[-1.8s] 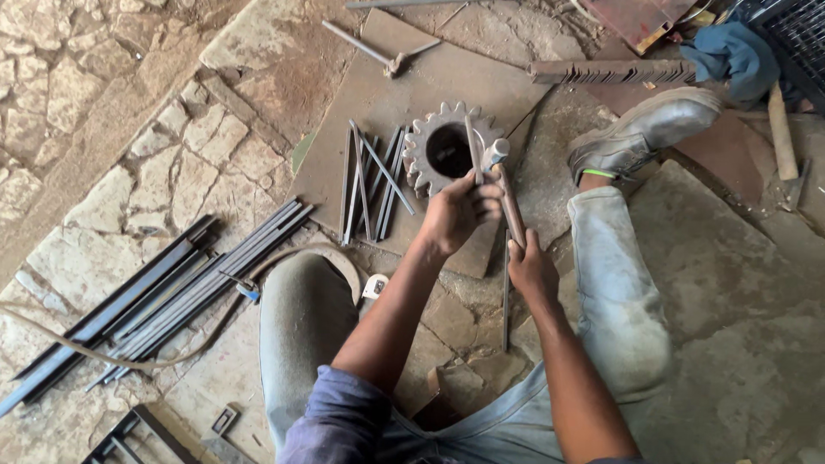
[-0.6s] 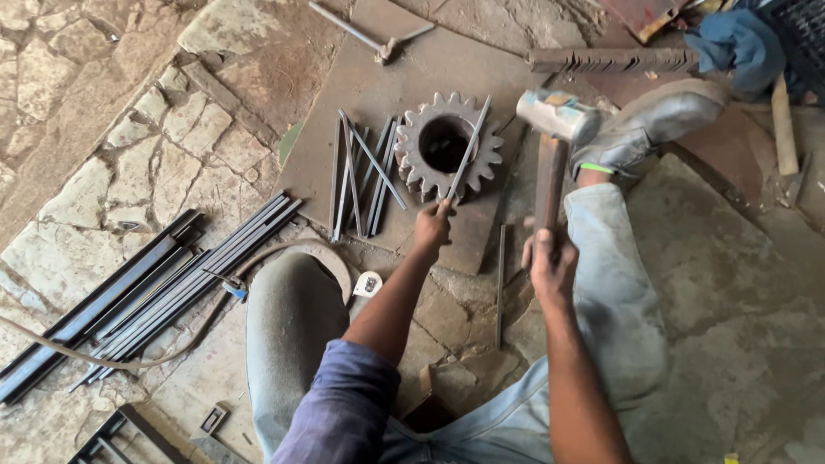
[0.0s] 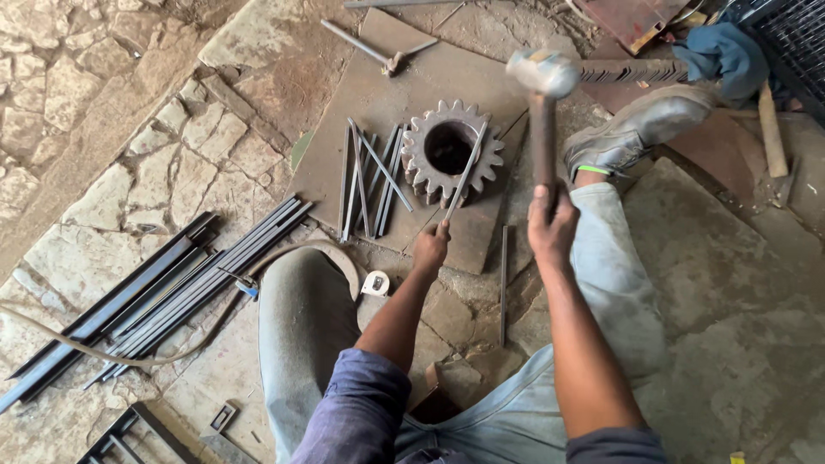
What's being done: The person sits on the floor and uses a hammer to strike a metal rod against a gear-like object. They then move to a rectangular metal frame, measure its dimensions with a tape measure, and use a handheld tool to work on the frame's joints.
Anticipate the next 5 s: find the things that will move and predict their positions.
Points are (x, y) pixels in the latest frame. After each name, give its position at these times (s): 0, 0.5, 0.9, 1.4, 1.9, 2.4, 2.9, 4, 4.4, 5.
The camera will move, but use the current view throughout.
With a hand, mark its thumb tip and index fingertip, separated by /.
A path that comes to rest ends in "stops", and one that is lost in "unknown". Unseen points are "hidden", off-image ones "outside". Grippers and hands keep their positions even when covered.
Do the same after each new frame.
hammer with wooden handle: (543, 135) (510, 207) (488, 256) (460, 267) (460, 267) (461, 260) (458, 256) (551, 196) (508, 181) (517, 155)
short square steel rod: (465, 174) (461, 188) (385, 163) (327, 207) stops
short square steel rod: (504, 286) (504, 286) (504, 286) (506, 280) (484, 187) (449, 161) (468, 127) (470, 152) (476, 145) (476, 181)
left hand: (446, 221)/(447, 236) (447, 238)/(453, 249) (396, 228)/(397, 222) (404, 245)/(399, 234) (452, 243)/(460, 252) (438, 215)/(445, 228) (463, 153)/(483, 161) (450, 208)/(467, 231) (461, 197)/(464, 218) (458, 226)/(460, 251)
right hand: (539, 187)/(536, 193) (514, 240)/(510, 258) (498, 266)/(475, 302) (494, 294)/(508, 286) (484, 238)/(490, 219) (453, 293)/(453, 277) (447, 276)/(466, 245) (542, 226)/(527, 227) (516, 211)/(517, 206) (524, 187)/(529, 185)

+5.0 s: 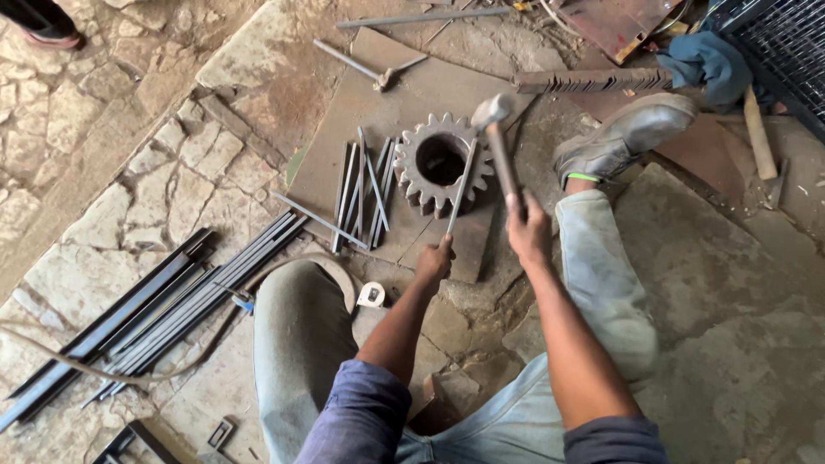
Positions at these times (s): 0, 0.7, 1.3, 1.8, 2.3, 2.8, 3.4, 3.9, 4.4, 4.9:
hammer with wooden handle: (501, 161) (508, 212) (532, 225) (636, 105) (509, 234) (503, 233) (505, 233) (528, 205) (496, 185) (501, 206)
short square steel rod: (462, 188) (461, 214) (476, 175) (463, 196) (454, 180) (467, 151) (476, 145) (465, 162) (462, 159) (465, 170)
left hand: (449, 233)/(452, 257) (447, 261)/(449, 283) (459, 215)/(469, 228) (448, 236)/(448, 250) (448, 221)/(456, 236) (463, 173)/(487, 176) (475, 151)/(493, 167) (454, 216)/(456, 229) (451, 207)/(455, 225) (457, 202)/(479, 209)
right hand: (511, 193)/(516, 191) (512, 241)/(522, 241) (528, 242)/(521, 250) (586, 178)/(584, 150) (509, 248)/(518, 249) (503, 250)/(510, 256) (503, 249)/(505, 258) (526, 230)/(521, 234) (501, 218)/(512, 215) (502, 236)/(512, 235)

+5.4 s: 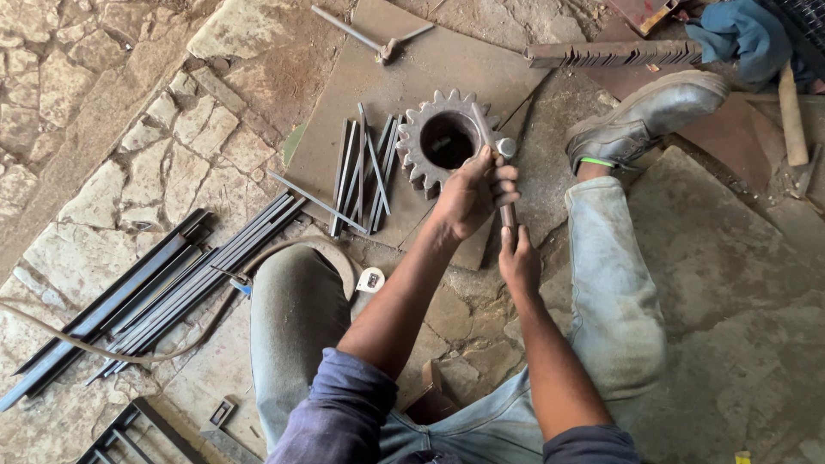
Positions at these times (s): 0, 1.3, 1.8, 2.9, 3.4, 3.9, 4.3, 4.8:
hammer with wooden handle: (507, 206) (514, 146) (535, 235) hidden hidden hidden hidden hidden
short square steel rod: (317, 202) (317, 202) (317, 202) (317, 202) (303, 190) (229, 250) (128, 459) outside
short square steel rod: (485, 133) (457, 170) (299, 158) (264, 135) (323, 183) (234, 245) (134, 444) outside
pair of short steel rods: (369, 165) (369, 165) (369, 165) (369, 165) (372, 157) (366, 142) (316, 199) hidden
left hand: (482, 150)/(500, 160) (444, 210)/(447, 222) (323, 203)/(337, 215) (271, 170)/(260, 185) (336, 204)/(330, 221) (247, 285)/(242, 282) (184, 456)/outside outside
right hand: (505, 229)/(514, 227) (508, 193)/(518, 192) (509, 269)/(526, 266) (366, 163)/(341, 151) (364, 180)/(376, 154) (367, 170)/(370, 144) (345, 224)/(336, 226) (284, 343)/(288, 339)

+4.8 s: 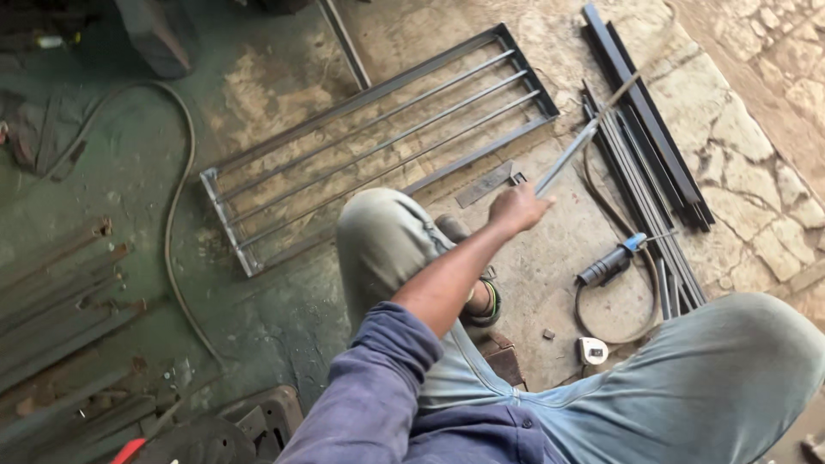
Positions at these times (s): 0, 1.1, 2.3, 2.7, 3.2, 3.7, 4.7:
short square steel rod: (563, 160) (358, 156) (324, 151) (333, 164) stops
short square steel rod: (566, 157) (357, 155) (322, 151) (309, 167) (317, 175) stops
white and blue tape measure: (592, 351) hidden hidden hidden hidden hidden (478, 172)
left hand: (555, 201)/(533, 195) (374, 181)/(366, 194) (341, 175)/(336, 180) (325, 190)/(314, 187) (413, 247)/(401, 238) (450, 306)/(419, 310) (413, 282)/(398, 275)
right hand: (633, 311)/(621, 304) (431, 126)/(438, 115) (440, 106)/(455, 75) (556, 202)/(570, 181) (598, 268)/(603, 271) (619, 250)/(605, 254) (470, 167)/(463, 166)

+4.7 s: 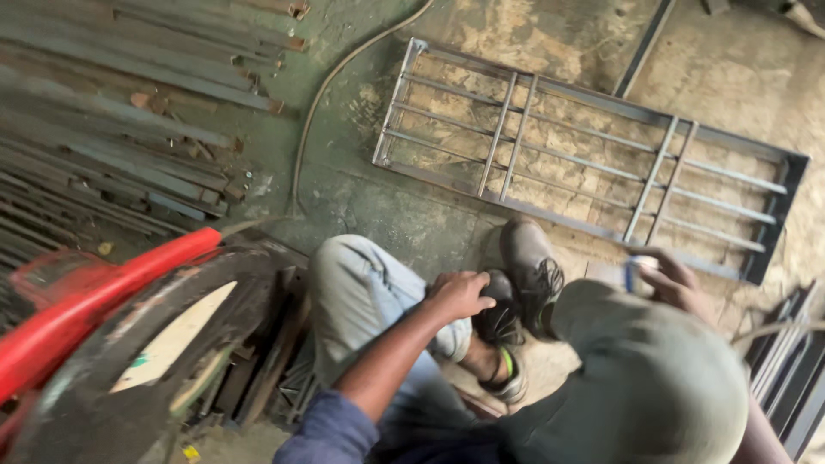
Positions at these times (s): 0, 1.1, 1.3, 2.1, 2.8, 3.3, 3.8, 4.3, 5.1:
white and blue tape measure: (641, 273) (565, 195) (603, 174) (658, 173) (670, 169) (670, 170) (694, 201) (711, 246) (685, 275)
left hand: (493, 303)/(484, 283) (495, 169)/(489, 157) (401, 134)/(392, 133) (496, 160)/(492, 140) (467, 168)/(461, 168) (478, 198)/(476, 198) (477, 198)/(474, 198) (468, 207)/(464, 195) (498, 202)/(493, 200)
right hand: (643, 265)/(634, 256) (559, 210)/(559, 192) (595, 196)/(590, 175) (646, 183)/(641, 165) (655, 179)/(652, 164) (655, 180)/(653, 164) (684, 204)/(685, 195) (695, 247)/(700, 234) (671, 273)/(679, 258)

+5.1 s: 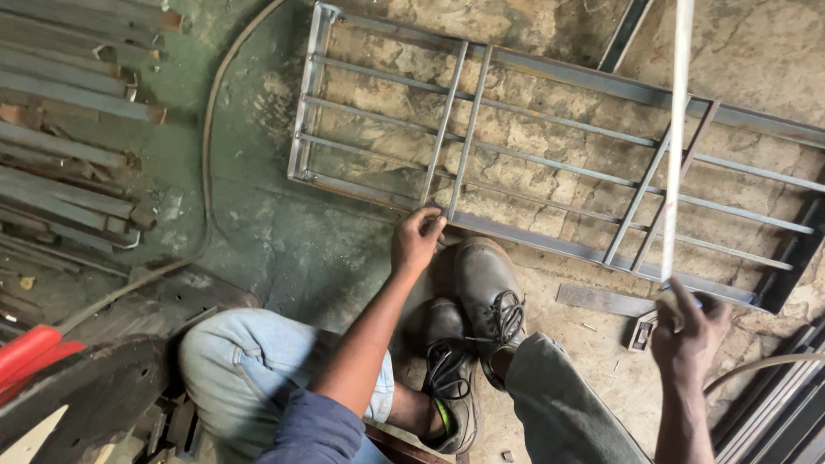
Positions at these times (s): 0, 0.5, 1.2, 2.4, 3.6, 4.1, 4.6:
white and blue tape measure: (677, 309) (605, 340) (506, 290) (290, 207) (362, 275) (380, 293) (380, 293)
left hand: (444, 221)/(440, 216) (447, 217)/(443, 217) (510, 304)/(501, 260) (298, 196)/(294, 198) (377, 246)/(356, 248) (402, 227)/(383, 220) (409, 195)/(390, 190)
right hand: (659, 305)/(671, 288) (587, 343)/(588, 315) (531, 260)/(522, 273) (472, 274)/(472, 254) (564, 266)/(564, 253) (633, 258)/(638, 259) (611, 239)/(621, 250)

